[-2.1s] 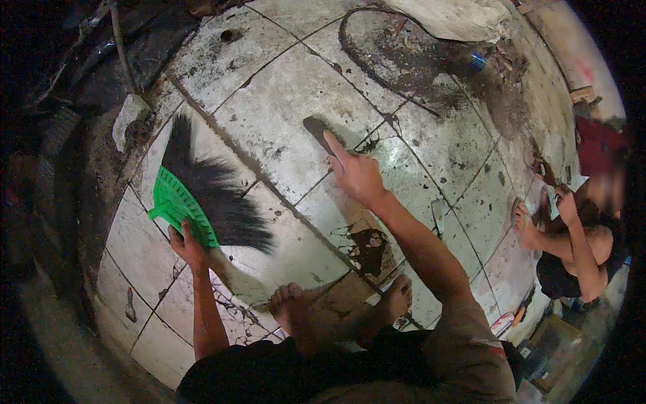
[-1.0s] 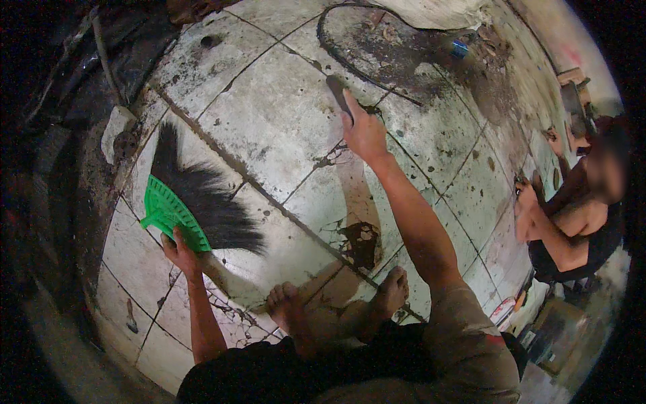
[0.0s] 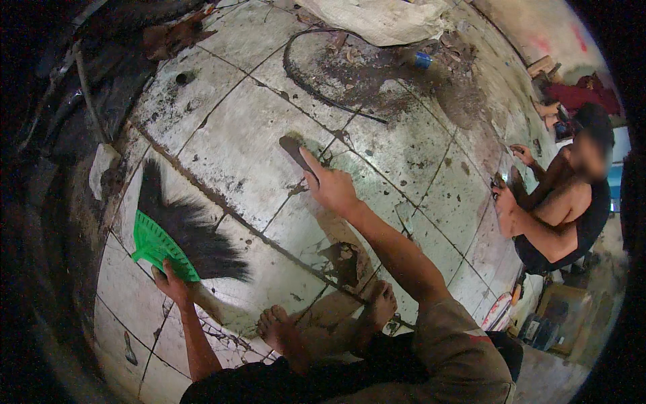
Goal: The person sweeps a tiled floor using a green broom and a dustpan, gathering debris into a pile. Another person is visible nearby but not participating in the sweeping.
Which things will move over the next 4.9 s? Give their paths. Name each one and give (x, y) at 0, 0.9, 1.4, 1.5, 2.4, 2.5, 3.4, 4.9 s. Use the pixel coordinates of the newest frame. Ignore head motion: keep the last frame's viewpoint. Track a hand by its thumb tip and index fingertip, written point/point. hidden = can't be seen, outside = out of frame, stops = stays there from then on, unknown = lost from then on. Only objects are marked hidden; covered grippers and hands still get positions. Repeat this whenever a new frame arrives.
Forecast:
dark wire scrub brush: (299, 156) (276, 184) (247, 227) (250, 225) (249, 221) (265, 193) (280, 175) (338, 132)
right hand: (307, 177)/(305, 147) (283, 204)/(280, 175) (258, 246)/(250, 219) (260, 241)/(252, 215) (269, 239)/(259, 212) (283, 217)/(273, 190) (296, 191)/(285, 166) (342, 159)/(340, 131)

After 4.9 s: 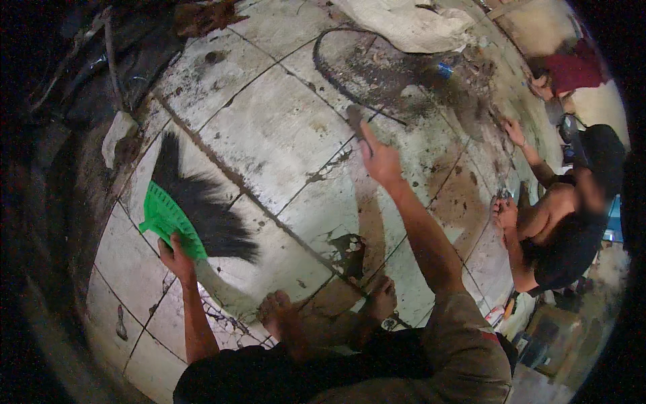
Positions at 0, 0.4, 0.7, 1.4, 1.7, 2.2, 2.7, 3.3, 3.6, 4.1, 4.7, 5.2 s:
dark wire scrub brush: (359, 128) (353, 128) (278, 203) (313, 118) (266, 159) (296, 105) (293, 94) (283, 88) (273, 91) (279, 84) (243, 104) (230, 150)
right hand: (360, 154)/(361, 127) (358, 148)/(360, 121) (293, 218)/(292, 190) (316, 135)/(316, 115) (283, 174)/(275, 151) (304, 122)/(300, 100) (297, 110)/(295, 85) (289, 103)/(287, 82) (279, 107)/(275, 88) (284, 96)/(281, 74) (250, 120)/(246, 93) (245, 165)/(233, 142)

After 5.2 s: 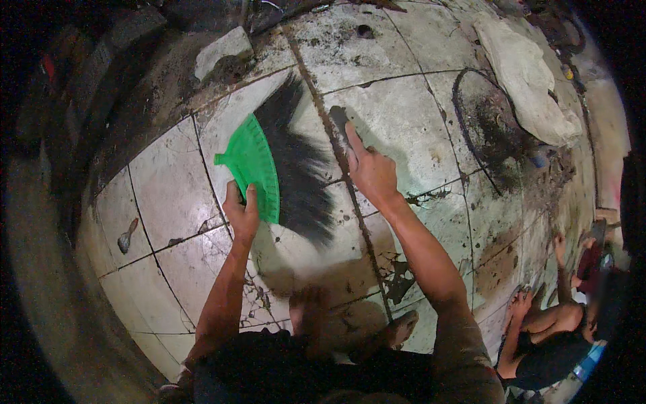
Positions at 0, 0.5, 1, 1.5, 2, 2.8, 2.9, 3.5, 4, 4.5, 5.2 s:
dark wire scrub brush: (343, 130) (344, 111) (341, 136) (348, 140) (340, 132) (346, 160) (379, 133) (362, 166) (392, 131) (358, 148) (370, 109)
right hand: (350, 153)/(350, 125) (347, 135)/(352, 105) (346, 158)/(348, 130) (353, 162)/(354, 131) (344, 155)/(347, 124) (351, 187)/(353, 157) (378, 159)/(386, 132) (372, 184)/(376, 155) (392, 156)/(400, 128) (365, 174)/(366, 146) (374, 138)/(376, 107)

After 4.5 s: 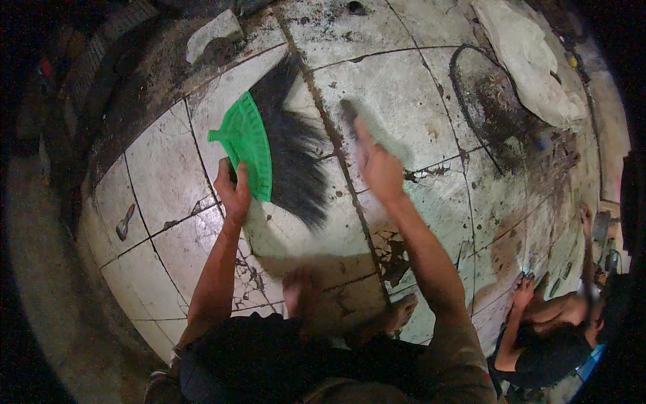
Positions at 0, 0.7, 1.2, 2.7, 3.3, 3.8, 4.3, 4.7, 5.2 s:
green broom head with black bristles: (268, 144) (267, 145) (265, 146) (265, 143) (262, 145) (266, 143) (278, 134) (461, 110) (384, 220)
dark wire scrub brush: (353, 123) (367, 84) (332, 94) (376, 111) (376, 121) (405, 116) (466, 224) (468, 232) (459, 234)
left hand: (242, 161)/(240, 163) (243, 166)/(240, 166) (241, 165)/(240, 165) (241, 160)/(241, 162) (238, 163)/(238, 164) (241, 162)/(241, 164) (284, 138)/(268, 111) (461, 110)/(451, 89) (360, 176)/(384, 181)
right hand: (361, 150)/(361, 121) (371, 114)/(373, 83) (343, 122)/(340, 92) (383, 136)/(384, 109) (385, 151)/(384, 120) (407, 143)/(411, 115) (470, 245)/(471, 212) (463, 253)/(477, 228) (454, 249)/(466, 233)

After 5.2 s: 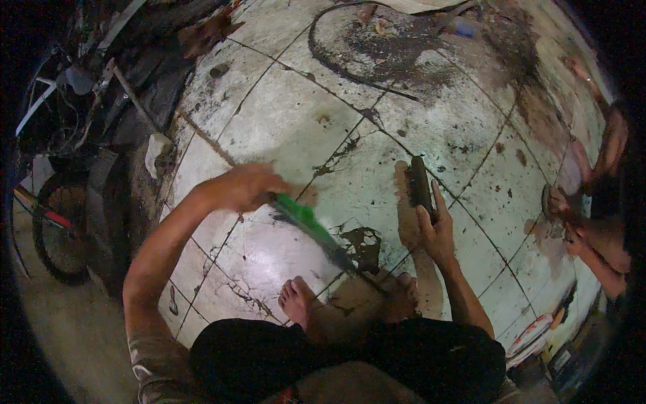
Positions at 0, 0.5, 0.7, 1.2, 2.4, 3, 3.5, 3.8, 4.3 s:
green broom head with black bristles: (307, 222) (380, 42) (357, 73) (417, 147) (320, 197) (322, 189) stops
dark wire scrub brush: (422, 189) (458, 200) (466, 197) (482, 188) (462, 156) (477, 146) (441, 174) (463, 153) (464, 165)
left hand: (265, 200)/(284, 192) (332, 18)/(352, 9) (303, 51)/(327, 37) (401, 107)/(416, 102) (293, 197)/(296, 189) (294, 188)/(296, 183) stops
right hand: (423, 208)/(432, 184) (454, 219)/(455, 207) (463, 215)/(466, 203) (477, 202)/(489, 184) (464, 176)/(475, 148) (466, 173)/(478, 142) (450, 185)/(457, 156) (458, 177)/(471, 148) (462, 186)/(469, 160)

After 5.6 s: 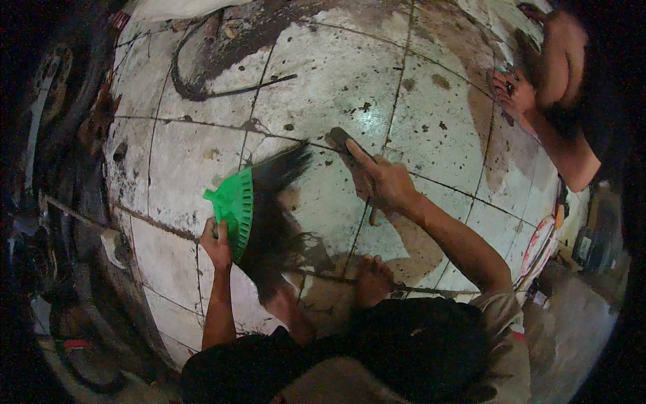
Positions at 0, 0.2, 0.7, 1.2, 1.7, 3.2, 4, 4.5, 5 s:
green broom head with black bristles: (251, 214) (253, 212) (257, 212) (256, 217) (259, 215) (244, 208) (235, 204) (211, 209) (211, 201)
dark wire scrub brush: (350, 150) (365, 100) (366, 141) (371, 163) (358, 138) (377, 134) (340, 132) (333, 136) (314, 136)
left hand: (221, 218)/(223, 219) (221, 218)/(224, 218) (223, 219)/(224, 221) (223, 218)/(224, 218) (225, 218)/(226, 218) (216, 218)/(220, 221) (210, 219)/(216, 225) (189, 229)/(195, 231) (189, 222)/(196, 222)
right hand: (370, 161)/(360, 125) (368, 138)/(360, 105) (379, 159)/(370, 128) (387, 170)/(369, 141) (374, 152)/(353, 130) (380, 150)/(366, 129) (355, 147)/(334, 126) (345, 147)/(319, 125) (329, 149)/(299, 128)

